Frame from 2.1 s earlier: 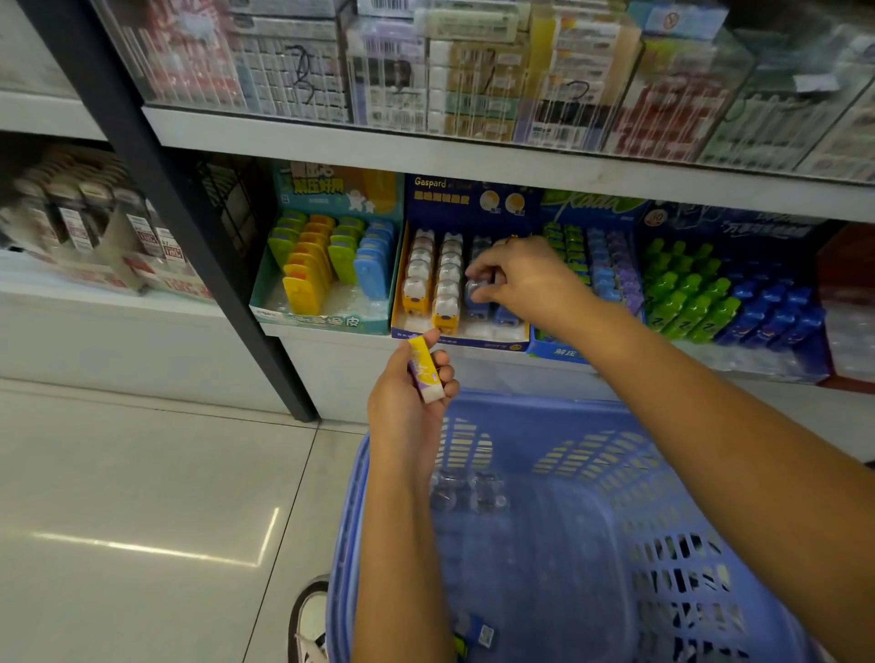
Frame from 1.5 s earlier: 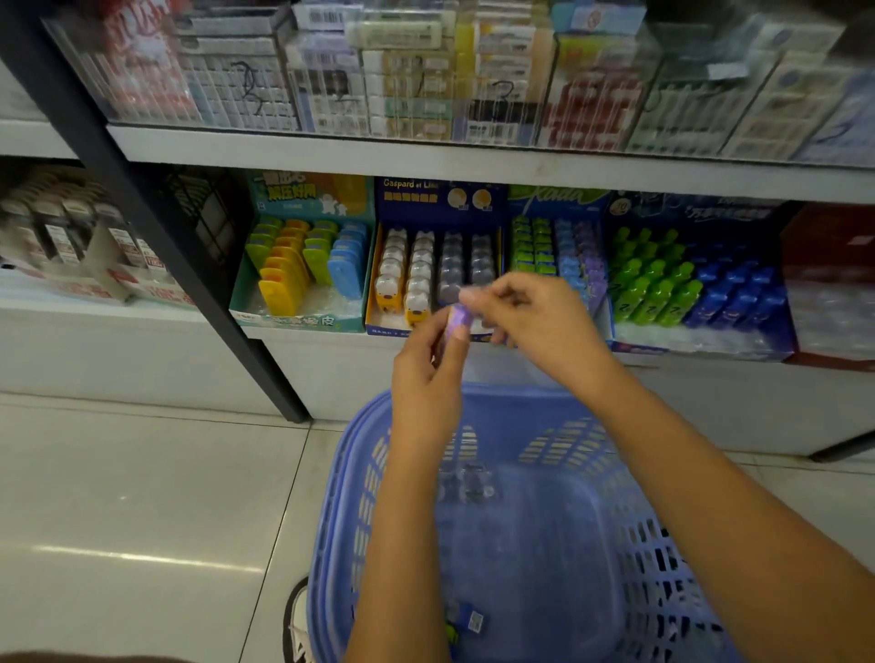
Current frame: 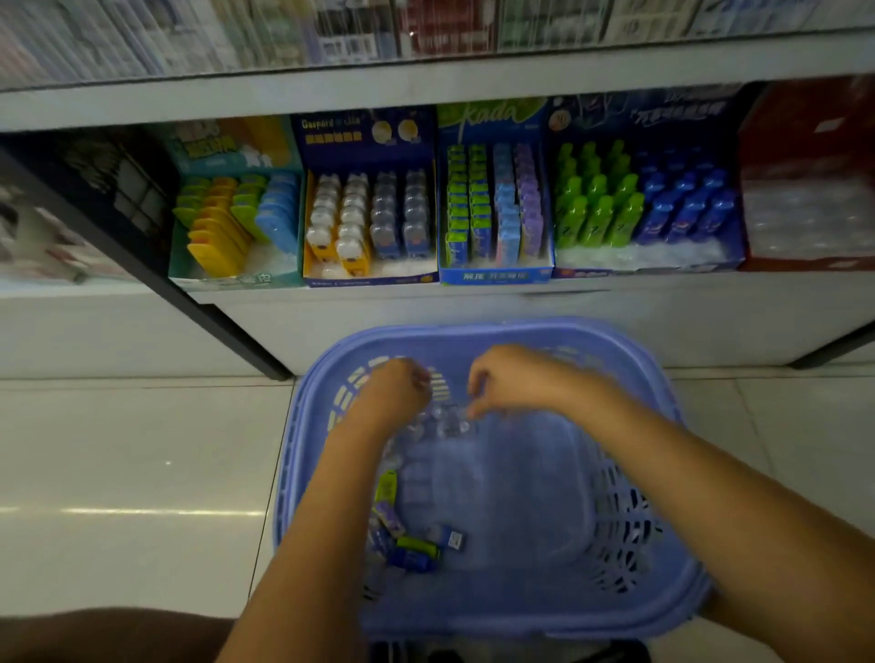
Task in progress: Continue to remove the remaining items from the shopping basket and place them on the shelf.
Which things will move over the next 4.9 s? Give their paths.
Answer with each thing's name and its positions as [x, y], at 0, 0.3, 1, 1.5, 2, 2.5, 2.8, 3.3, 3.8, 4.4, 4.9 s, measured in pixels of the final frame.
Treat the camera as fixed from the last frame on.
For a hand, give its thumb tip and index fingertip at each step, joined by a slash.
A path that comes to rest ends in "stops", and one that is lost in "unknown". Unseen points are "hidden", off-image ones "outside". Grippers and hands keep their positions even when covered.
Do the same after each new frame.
blue eraser with clear cap: [450, 537] [450, 537] [492, 487] [527, 445] [472, 347] [408, 255] [402, 248] [412, 248] stops
purple and yellow eraser: [388, 518] [401, 503] [431, 467] [453, 442] [375, 350] [274, 323] [269, 317] [279, 312] [282, 314] [295, 304] [312, 302]
lime green eraser: [387, 487] [387, 487] [406, 475] [443, 430] [392, 325] [308, 302] [301, 297] [312, 290] [315, 288] [323, 281] [337, 280]
blue bottle-shaped eraser: [409, 559] [409, 559] [452, 483] [484, 425] [421, 355] [347, 324] [338, 317] [349, 311] [355, 313] [363, 306] [374, 306]
left hand: [421, 384]/[422, 384] [390, 500]/[387, 498] [404, 482]/[393, 473] [460, 424]/[463, 434] [434, 320]/[454, 338] [359, 288]/[360, 314] [358, 294]/[361, 308] [374, 298]/[375, 303] [380, 300]/[379, 305] [384, 299]/[383, 306] [394, 300]/[393, 307]
right hand: [467, 415]/[474, 399] [433, 536]/[434, 517] [435, 550]/[439, 542] [483, 426]/[482, 421] [426, 352]/[423, 347] [387, 255]/[398, 217] [384, 263]/[388, 239] [406, 251]/[413, 231] [407, 246]/[412, 230] [414, 243]/[418, 229] [409, 251]/[419, 237]

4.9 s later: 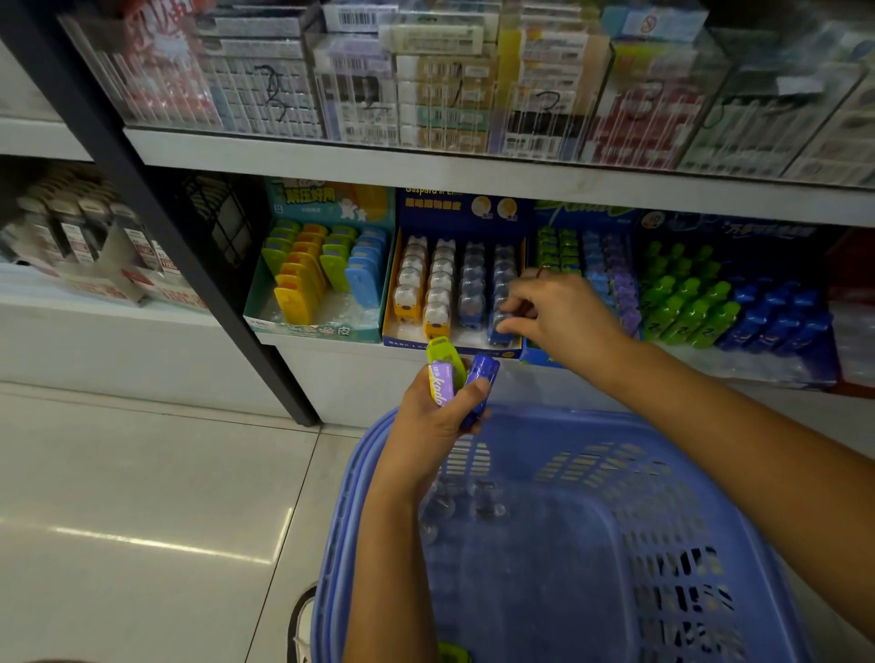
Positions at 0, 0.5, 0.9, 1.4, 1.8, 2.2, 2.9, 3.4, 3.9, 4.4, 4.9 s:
purple and yellow eraser: [442, 383] [511, 375] [610, 396] [644, 405] [644, 403] [647, 403] [629, 413] [606, 383] [651, 326] [626, 342] [627, 341]
lime green eraser: [446, 354] [506, 344] [589, 375] [620, 387] [621, 387] [623, 384] [608, 373] [564, 361] [529, 362] [543, 363] [471, 347]
blue bottle-shaped eraser: [479, 385] [545, 373] [749, 363] [828, 354] [824, 351] [825, 341] [819, 357] stops
left hand: [484, 375]/[475, 380] [555, 380]/[525, 363] [638, 386]/[608, 402] [681, 396]/[647, 411] [681, 398]/[647, 412] [685, 397]/[650, 411] [617, 377]/[648, 405] [578, 367]/[592, 371] [541, 357]/[553, 360] [565, 378]/[568, 360] [460, 333]/[484, 336]
right hand: [497, 325]/[508, 313] [544, 375]/[531, 363] [751, 343]/[730, 335] [821, 363]/[820, 328] [829, 358]/[811, 345] [828, 348]/[826, 326] [834, 365]/[805, 341] [609, 361]/[618, 376] [664, 315]/[670, 304] [626, 336]/[628, 319] [490, 386]/[461, 338]

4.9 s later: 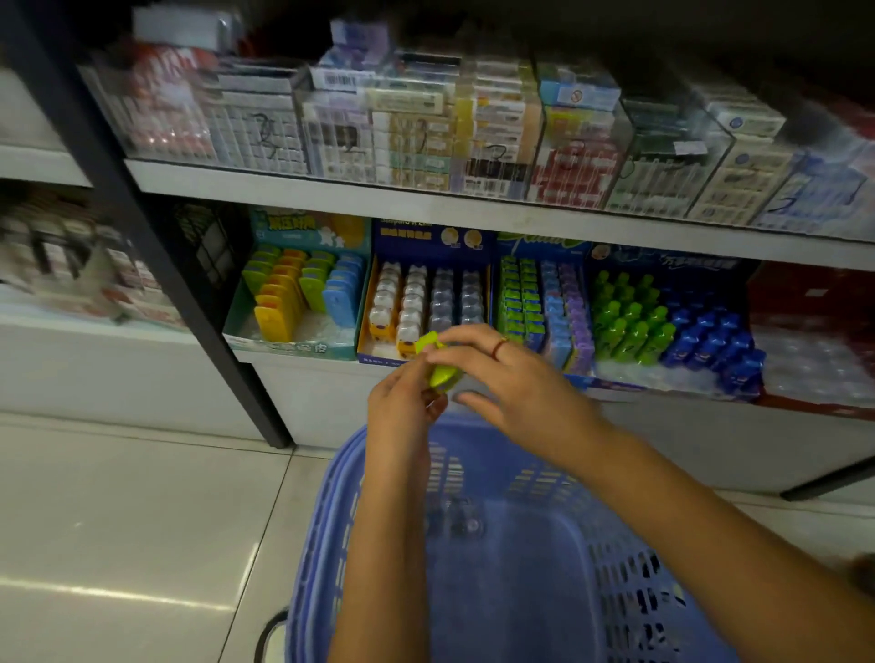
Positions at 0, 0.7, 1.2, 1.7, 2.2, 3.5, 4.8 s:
lime green eraser: [437, 361] [306, 301] stops
lime green eraser: hidden hidden hidden outside outside [475, 441] [309, 315]
blue eraser with clear cap: hidden hidden hidden hidden [375, 652] [444, 455] [236, 378]
left hand: [428, 348]/[449, 350] [325, 355]/[311, 331] [318, 360]/[313, 332] [325, 362]/[312, 328] [408, 478]/[419, 467] [431, 447]/[455, 466] [254, 381]/[284, 383]
right hand: [455, 397]/[429, 352] [305, 294]/[311, 282] [308, 286]/[315, 273] [321, 286]/[322, 278] [437, 527]/[436, 504] [482, 458]/[474, 430] [307, 313]/[311, 296]

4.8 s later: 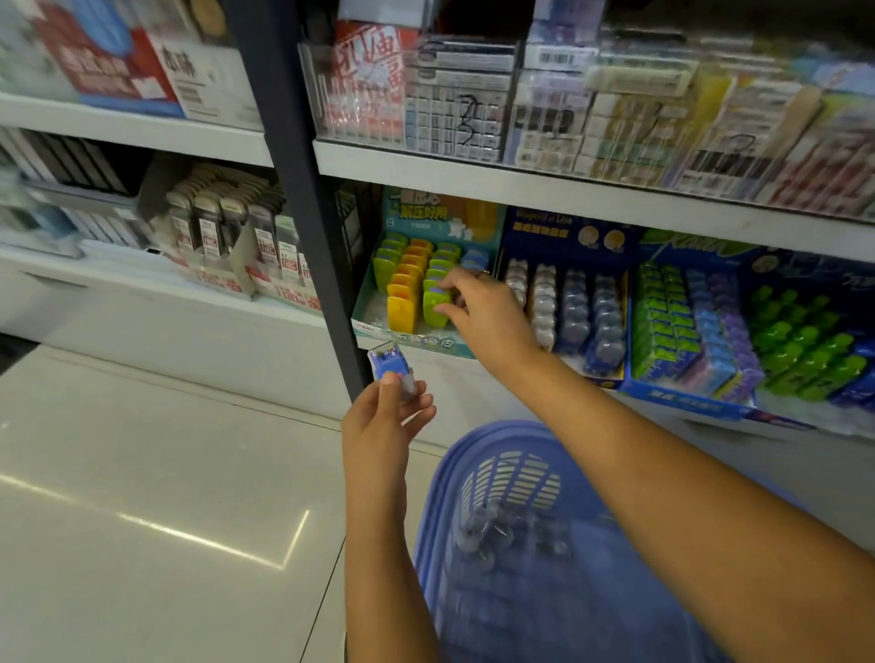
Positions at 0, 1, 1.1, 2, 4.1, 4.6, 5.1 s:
blue eraser with clear cap: [392, 369] [540, 377] [580, 377] [583, 351] [574, 348] stops
clear plastic capsule eraser: hidden hidden hidden hidden [647, 541] outside outside
clear plastic capsule eraser: hidden hidden hidden hidden [500, 555] [761, 454] outside
left hand: [391, 371]/[418, 376] [550, 385]/[562, 396] [583, 386]/[592, 389] [548, 409]/[543, 379] [514, 573]/[525, 580] [776, 486]/[757, 452] outside
right hand: [437, 306]/[441, 288] [549, 395]/[555, 374] [591, 384]/[603, 368] [584, 358]/[585, 318] [652, 543]/[637, 521] outside outside

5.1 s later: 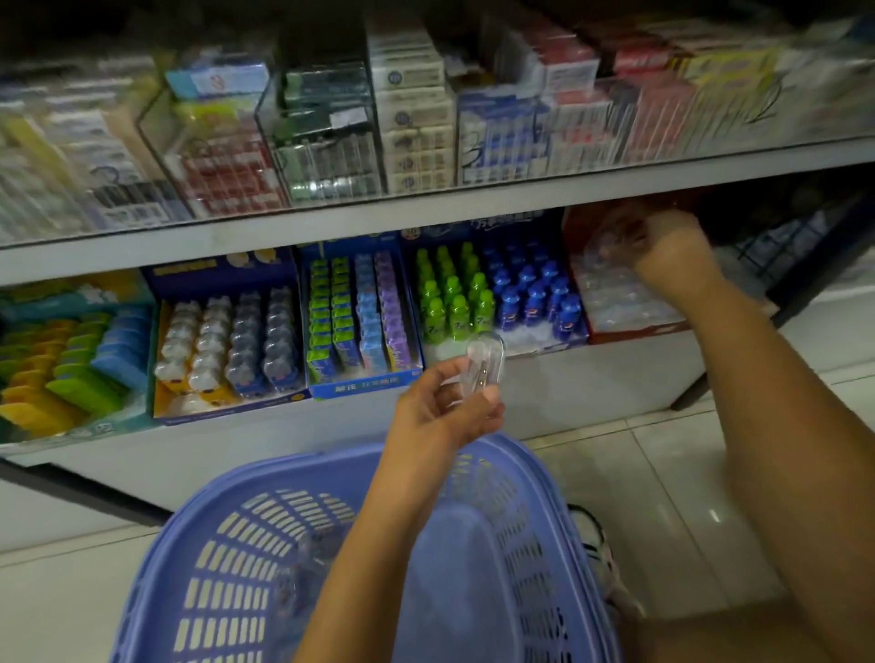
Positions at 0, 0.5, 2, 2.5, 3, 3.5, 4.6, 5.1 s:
clear plastic capsule eraser: [614, 239] [588, 255] stops
clear plastic capsule eraser: [483, 366] [526, 359] [622, 246] [611, 250] hidden hidden hidden [610, 251]
clear plastic capsule eraser: hidden hidden hidden hidden hidden [355, 533] [362, 482] [514, 317]
clear plastic capsule eraser: hidden hidden hidden hidden hidden [293, 564] [288, 578] [441, 463]
left hand: [490, 389]/[477, 360] [532, 382]/[516, 355] [613, 356]/[628, 305] [608, 361]/[625, 305] [584, 391]/[583, 374] [310, 581]/[304, 570] [308, 602]/[292, 585] [437, 452]/[454, 451]
right hand: [604, 250]/[614, 240] [586, 263]/[570, 239] [621, 247]/[620, 232] [608, 248]/[611, 234] [562, 273]/[581, 282] [365, 538]/[358, 525] [350, 497]/[350, 488] [502, 312]/[502, 329]

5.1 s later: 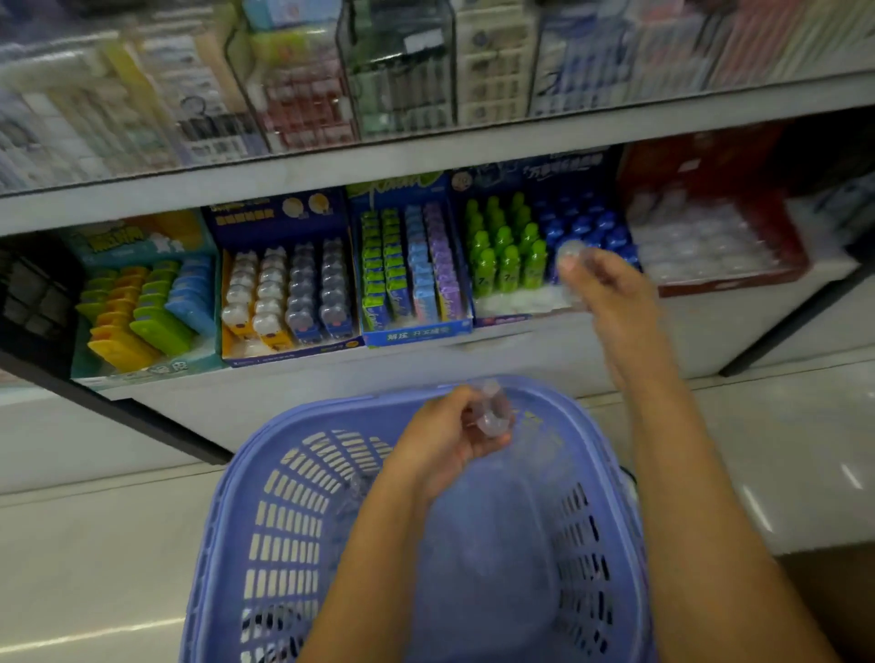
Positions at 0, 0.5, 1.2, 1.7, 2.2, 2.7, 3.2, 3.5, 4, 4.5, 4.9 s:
clear plastic capsule eraser: [574, 262] [726, 184] [705, 191] [702, 192] [710, 188] [716, 185] [698, 200] stops
clear plastic capsule eraser: [492, 409] [624, 272] [644, 246] [677, 236] [702, 231] [698, 243] [694, 248] [686, 247] [708, 225] [737, 188] [733, 190]
left hand: [487, 399]/[505, 398] [632, 286]/[646, 268] [652, 258]/[654, 246] [689, 251]/[683, 246] [713, 243]/[700, 242] [709, 256]/[699, 258] [707, 267]/[695, 267] [698, 264]/[691, 270] [718, 234]/[714, 226] [686, 283]/[704, 231] [703, 276]/[708, 226]
right hand: [560, 259]/[560, 277] [715, 182]/[728, 189] [694, 196]/[714, 185] [703, 195]/[723, 175] [716, 164]/[728, 154] [725, 190]/[718, 168] [705, 203]/[696, 173] [700, 197]/[683, 172] [704, 195]/[705, 201] [722, 187]/[735, 168] [750, 177]/[740, 168]

